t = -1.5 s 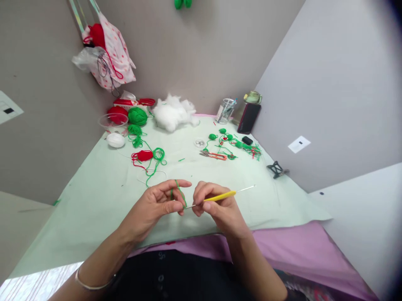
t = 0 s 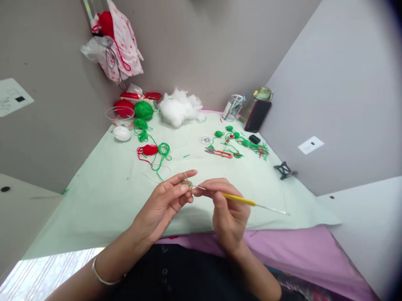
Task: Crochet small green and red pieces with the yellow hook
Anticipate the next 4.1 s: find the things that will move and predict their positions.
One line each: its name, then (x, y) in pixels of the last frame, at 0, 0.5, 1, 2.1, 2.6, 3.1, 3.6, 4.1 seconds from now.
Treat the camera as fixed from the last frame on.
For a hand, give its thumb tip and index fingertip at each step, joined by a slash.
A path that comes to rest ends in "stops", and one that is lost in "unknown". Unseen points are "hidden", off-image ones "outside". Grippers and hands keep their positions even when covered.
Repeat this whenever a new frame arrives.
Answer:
yellow crochet hook: (240, 200) (233, 190) (203, 227) (230, 186) (229, 177) (235, 180) (219, 211) (210, 218)
right hand: (215, 191)/(205, 188) (209, 187)/(199, 184) (196, 195)/(185, 190) (207, 183)/(199, 181) (218, 175)/(209, 179) (219, 179)/(209, 180) (196, 190)/(189, 185) (197, 190)/(190, 187)

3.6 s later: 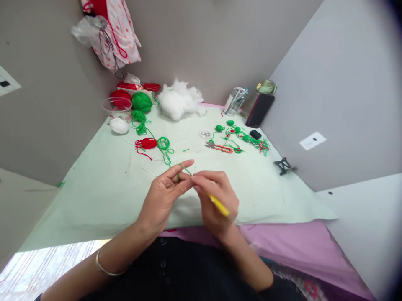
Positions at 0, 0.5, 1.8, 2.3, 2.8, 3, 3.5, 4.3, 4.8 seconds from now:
yellow crochet hook: (219, 206) (210, 213) (228, 191) (233, 170) (231, 182) (229, 200) (208, 209) (229, 172) (233, 168)
green yarn crochet piece: (190, 176) (190, 177) (195, 176) (198, 178) (195, 178) (192, 179) (193, 173) (199, 178) (200, 182)
left hand: (196, 177)/(193, 161) (197, 178)/(195, 160) (196, 176)/(200, 165) (200, 188)/(199, 167) (198, 174)/(195, 159) (190, 166)/(199, 165) (198, 179)/(194, 160) (199, 181)/(199, 165) (200, 183)/(201, 168)
right hand: (196, 184)/(188, 179) (197, 184)/(190, 181) (207, 178)/(200, 173) (217, 166)/(211, 168) (206, 176)/(199, 174) (202, 184)/(194, 178) (197, 184)/(189, 179) (216, 168)/(207, 169) (224, 167)/(214, 174)

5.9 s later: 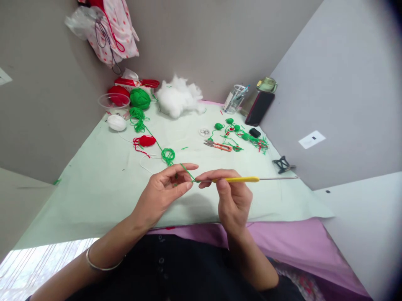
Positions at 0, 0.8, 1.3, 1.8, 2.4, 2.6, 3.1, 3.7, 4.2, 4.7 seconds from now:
yellow crochet hook: (240, 180) (202, 220) (239, 184) (243, 183) (235, 181) (237, 179) (238, 177) (235, 170) (233, 182) (229, 182)
left hand: (194, 182)/(198, 167) (193, 175)/(190, 159) (198, 177)/(199, 164) (193, 173)/(195, 163) (196, 176)/(199, 164) (197, 175)/(196, 160) (195, 174)/(199, 161) (193, 175)/(200, 159) (197, 175)/(197, 161) (197, 174)/(193, 153)
right hand: (217, 178)/(205, 178) (193, 189)/(182, 183) (213, 175)/(203, 173) (221, 176)/(213, 173) (213, 176)/(205, 172) (215, 175)/(206, 173) (223, 174)/(212, 176) (224, 169)/(214, 171) (206, 177)/(199, 174) (205, 177)/(198, 174)

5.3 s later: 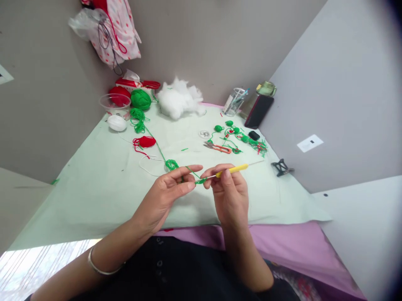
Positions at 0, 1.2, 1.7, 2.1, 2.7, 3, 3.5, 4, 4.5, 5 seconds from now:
yellow crochet hook: (232, 170) (236, 185) (244, 184) (239, 181) (238, 173) (239, 184) (237, 175) (244, 192) (226, 211) (239, 171)
left hand: (198, 181)/(202, 167) (198, 180)/(201, 167) (194, 177)/(199, 167) (199, 180)/(203, 167) (198, 176)/(201, 164) (202, 180)/(202, 165) (197, 175)/(197, 161) (204, 184)/(207, 156) (204, 176)/(200, 155) (202, 176)/(203, 160)
right hand: (224, 168)/(214, 173) (213, 179)/(202, 176) (222, 180)/(212, 176) (215, 177)/(207, 175) (228, 170)/(220, 173) (217, 177)/(208, 174) (223, 175)/(215, 174) (224, 192)/(215, 185) (204, 181)/(201, 173) (228, 168)/(217, 171)

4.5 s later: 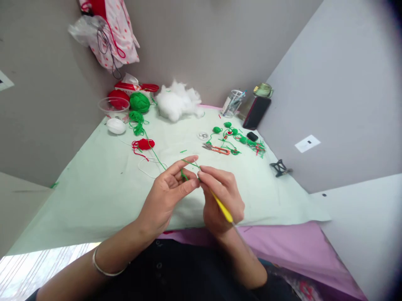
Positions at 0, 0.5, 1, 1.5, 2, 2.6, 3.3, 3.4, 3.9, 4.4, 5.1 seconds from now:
yellow crochet hook: (224, 212) (236, 172) (243, 174) (233, 221) (242, 185) (247, 184) (241, 179) (236, 183) (226, 181) (263, 195) (284, 188)
green yarn crochet piece: (199, 176) (202, 180) (203, 183) (198, 180) (202, 177) (200, 179) (199, 180) (202, 180) (201, 182) (209, 182) (223, 199)
left hand: (202, 177)/(198, 156) (200, 178)/(202, 161) (199, 177)/(202, 163) (200, 180)/(197, 157) (203, 180)/(204, 164) (199, 175)/(200, 163) (200, 176)/(202, 163) (202, 178)/(201, 161) (200, 177)/(205, 167) (212, 184)/(207, 153) (218, 195)/(221, 168)
right hand: (202, 182)/(198, 175) (225, 169)/(215, 172) (228, 173)/(216, 176) (202, 194)/(195, 184) (219, 178)/(208, 176) (227, 179)/(217, 177) (225, 175)/(217, 174) (215, 176)/(209, 172) (205, 182)/(207, 176) (225, 183)/(213, 180) (262, 183)/(238, 185)

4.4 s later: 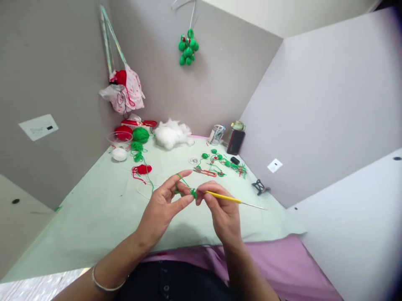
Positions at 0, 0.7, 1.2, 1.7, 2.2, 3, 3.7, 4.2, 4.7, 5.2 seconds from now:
yellow crochet hook: (226, 198) (234, 191) (235, 196) (211, 236) (223, 205) (205, 228) (226, 196) (230, 190) (239, 203) (233, 218)
green yarn crochet piece: (194, 193) (202, 202) (196, 204) (191, 198) (194, 199) (190, 194) (201, 198) (202, 202) (200, 202) (199, 200)
left hand: (196, 194)/(193, 173) (198, 198)/(201, 182) (192, 197)/(195, 184) (190, 194)/(193, 180) (193, 198)/(193, 184) (197, 196)/(197, 182) (199, 197)/(198, 181) (198, 197)/(200, 186) stops
right hand: (204, 192)/(196, 191) (221, 189)/(211, 192) (219, 194)/(205, 198) (198, 209)/(188, 204) (201, 199)/(192, 197) (196, 204)/(190, 197) (209, 193)/(204, 191) (222, 189)/(212, 193) (219, 199)/(208, 197) (211, 206)/(204, 199)

